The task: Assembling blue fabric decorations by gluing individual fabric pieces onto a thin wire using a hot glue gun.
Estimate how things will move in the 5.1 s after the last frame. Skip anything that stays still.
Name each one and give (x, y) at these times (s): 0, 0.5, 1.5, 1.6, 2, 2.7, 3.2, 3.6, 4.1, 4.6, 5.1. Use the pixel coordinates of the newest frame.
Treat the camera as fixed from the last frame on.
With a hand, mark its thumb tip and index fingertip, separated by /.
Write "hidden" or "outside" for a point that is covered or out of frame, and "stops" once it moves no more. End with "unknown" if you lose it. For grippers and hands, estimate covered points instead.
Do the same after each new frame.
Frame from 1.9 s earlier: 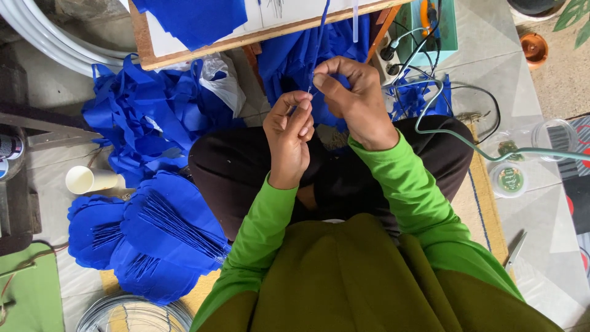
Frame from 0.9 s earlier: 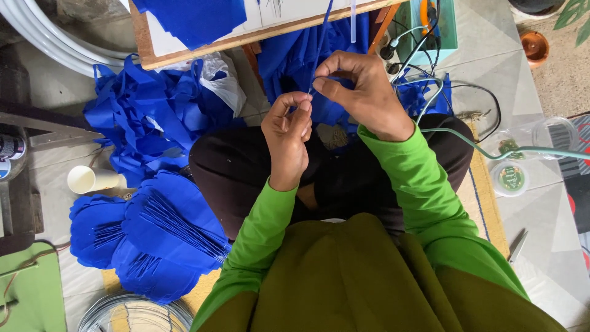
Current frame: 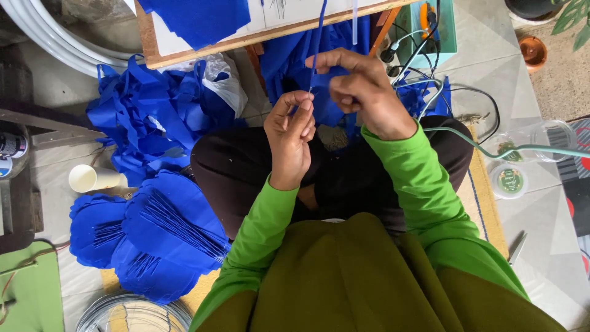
thin wire partly wrapped in blue: (312, 81) (312, 83) (307, 88) (305, 86) (308, 90) (309, 86) (312, 82) (314, 74) (314, 87) (311, 87) (312, 69)
blue fabric strip: (322, 80) (323, 78) (314, 88) (325, 89) (321, 87) (321, 86) (327, 85) (333, 80) (329, 85) (325, 90) (335, 89)
left hand: (308, 104)/(310, 100) (310, 104)/(312, 101) (306, 77)/(305, 76) (305, 78)/(304, 76) (310, 80)/(309, 78) (310, 76)/(307, 75) (310, 68)/(302, 71) (316, 62)/(307, 69) (315, 75)/(315, 69) (313, 67)/(308, 66) (322, 61)/(308, 70)
right hand: (336, 86)/(311, 64) (319, 85)/(319, 81) (322, 86)/(311, 85) (338, 75)/(314, 78) (319, 96)/(312, 92) (324, 91)/(314, 87) (323, 89)/(320, 82) (321, 80)/(323, 77) (318, 92)/(321, 96) (324, 92)/(319, 88) (323, 90)/(324, 88)

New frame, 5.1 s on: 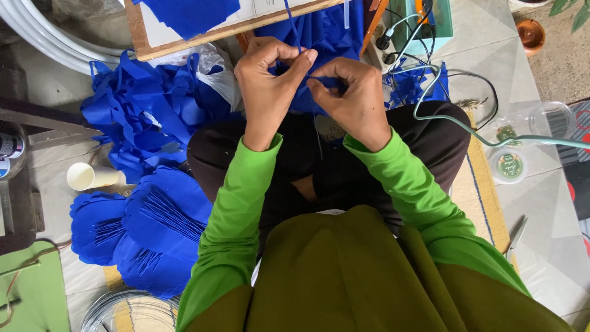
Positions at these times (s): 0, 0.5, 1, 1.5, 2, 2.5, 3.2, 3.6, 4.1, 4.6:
thin wire partly wrapped in blue: (302, 63) (307, 81) (309, 81) (310, 67) (309, 84) (305, 68) (323, 87) stops
left hand: (312, 53)/(298, 63) (308, 67)/(304, 64) (306, 58)/(301, 57) (315, 55)/(306, 54) (312, 68)/(307, 67) (311, 57)/(303, 61) (317, 99)/(321, 88) (324, 111)/(322, 103) stops
right hand: (314, 84)/(316, 82) (314, 87)/(315, 91) (322, 90)/(319, 87) (318, 85)/(323, 84) (327, 87)/(319, 90) (315, 95)/(323, 89) (326, 84)/(326, 85) (322, 90)/(323, 89) (327, 89)/(327, 91) (329, 90)/(328, 90)

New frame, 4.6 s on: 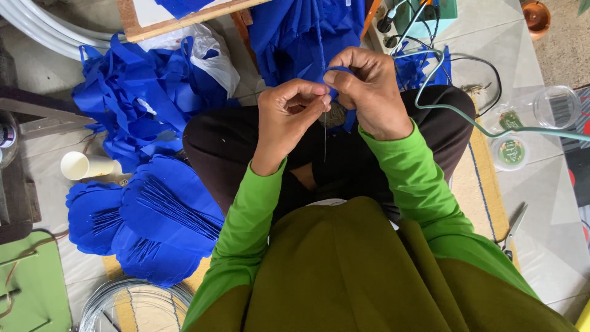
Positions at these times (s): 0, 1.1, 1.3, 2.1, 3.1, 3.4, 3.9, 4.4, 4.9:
thin wire partly wrapped in blue: (324, 78) (304, 80) (305, 84) (304, 78) (305, 82) (308, 83) (307, 92) (304, 114) (301, 113)
blue fabric strip: (337, 73) (317, 85) (316, 86) (316, 89) (328, 85) (329, 82) (338, 128) (338, 153) (310, 118)
left hand: (328, 104)/(326, 92) (302, 84)/(304, 82) (305, 84)/(300, 89) (302, 79)/(300, 85) (310, 87)/(303, 91) (310, 87)/(305, 91) (307, 96)/(309, 92) (306, 114)/(307, 110) (302, 111)/(297, 112)
right hand: (331, 76)/(330, 77) (325, 89)/(311, 83) (323, 83)/(311, 83) (309, 95)/(315, 77) (317, 86)/(315, 85) (318, 87)/(316, 83) (315, 93)/(322, 101) (312, 118)/(320, 124) (315, 121)/(309, 121)

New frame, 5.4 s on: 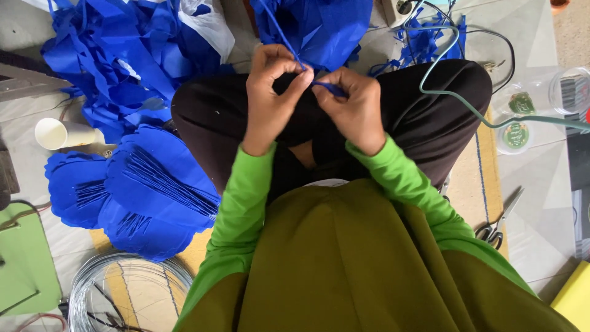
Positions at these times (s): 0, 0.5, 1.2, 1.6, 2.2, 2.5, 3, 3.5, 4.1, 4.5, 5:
thin wire partly wrapped in blue: (307, 74) (308, 92) (311, 92) (312, 93) (308, 90) (307, 93) (306, 87) (311, 83) (308, 91) (308, 83) (312, 83)
blue fabric strip: (330, 89) (341, 140) (335, 141) (335, 144) (316, 95) (315, 98) (319, 107) (333, 92) (318, 96) (329, 100) (334, 97)
left hand: (311, 77)/(309, 70) (310, 96)/(306, 97) (303, 89)/(311, 95) (303, 91)/(309, 92) (308, 92)/(305, 96) (306, 94)/(302, 97) (308, 94)/(301, 94) (313, 86)/(305, 94) (311, 91)/(308, 93) (313, 86)/(304, 91) (317, 89)/(318, 87)
right hand: (318, 91)/(319, 89) (316, 99)/(322, 104) (318, 102)/(317, 105) (320, 99)/(317, 105) (320, 99)/(317, 102) (325, 94)/(317, 97) (314, 108)/(314, 97) (318, 93)/(320, 97) (326, 92)/(321, 95) (319, 102)/(320, 97) (319, 95)/(322, 98)

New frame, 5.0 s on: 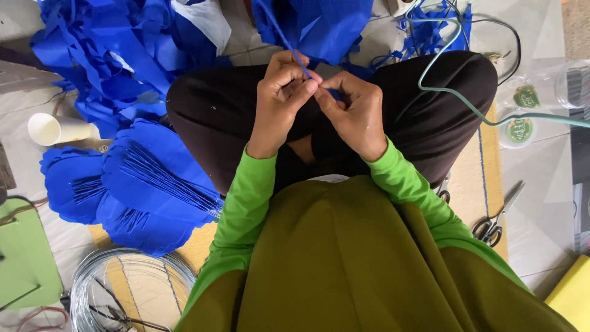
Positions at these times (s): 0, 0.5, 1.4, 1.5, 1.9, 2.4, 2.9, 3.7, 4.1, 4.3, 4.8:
thin wire partly wrapped in blue: (312, 79) (308, 91) (325, 76) (323, 78) (315, 87) (313, 91) (318, 81) (323, 82) (317, 83) (315, 83) (318, 68)
blue fabric strip: (334, 94) (313, 96) (343, 91) (342, 93) (320, 91) (317, 96) (337, 88) (347, 129) (324, 91) (322, 91) (339, 89)
left hand: (316, 86)/(317, 84) (310, 87)/(303, 98) (311, 79)/(318, 71) (317, 81)/(322, 73) (313, 79)/(315, 83) (313, 86)/(314, 88) (307, 75)/(316, 68) (319, 84)/(328, 77) (321, 84)/(324, 83) (318, 83)/(320, 82) (324, 70)/(315, 69)
right hand: (319, 92)/(321, 95) (320, 94)/(319, 98) (328, 86)/(332, 85) (326, 88)/(328, 87) (325, 91)/(321, 94) (323, 92)/(323, 96) (322, 89)/(323, 89) (328, 88)/(325, 92) (330, 91)/(329, 96) (331, 90)/(329, 96) (326, 89)/(327, 83)

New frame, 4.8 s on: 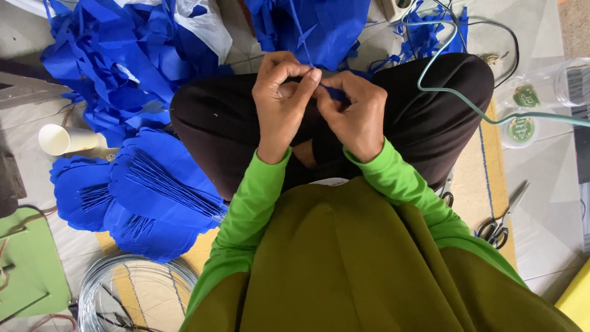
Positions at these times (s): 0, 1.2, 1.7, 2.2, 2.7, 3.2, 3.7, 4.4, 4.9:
thin wire partly wrapped in blue: (313, 74) (315, 81) (324, 76) (318, 75) (321, 55) (326, 44) (327, 10) outside (335, 6)
blue fabric strip: (335, 93) (320, 87) (341, 81) (324, 78) (342, 69) (332, 50) (339, 18) (351, 14) (341, 21)
left hand: (319, 75)/(311, 74) (317, 77)/(313, 78) (321, 74)/(331, 66) (320, 72)/(323, 69) (323, 57)/(332, 48) (328, 45)/(326, 43) (331, 11)/outside outside outside
right hand: (322, 93)/(323, 87) (328, 90)/(326, 90) (326, 79)/(326, 82) (333, 80)/(330, 84) (327, 70)/(329, 75) (335, 57)/(329, 55) (329, 25)/(337, 37) (334, 16)/(339, 22) (345, 12)/(341, 31)

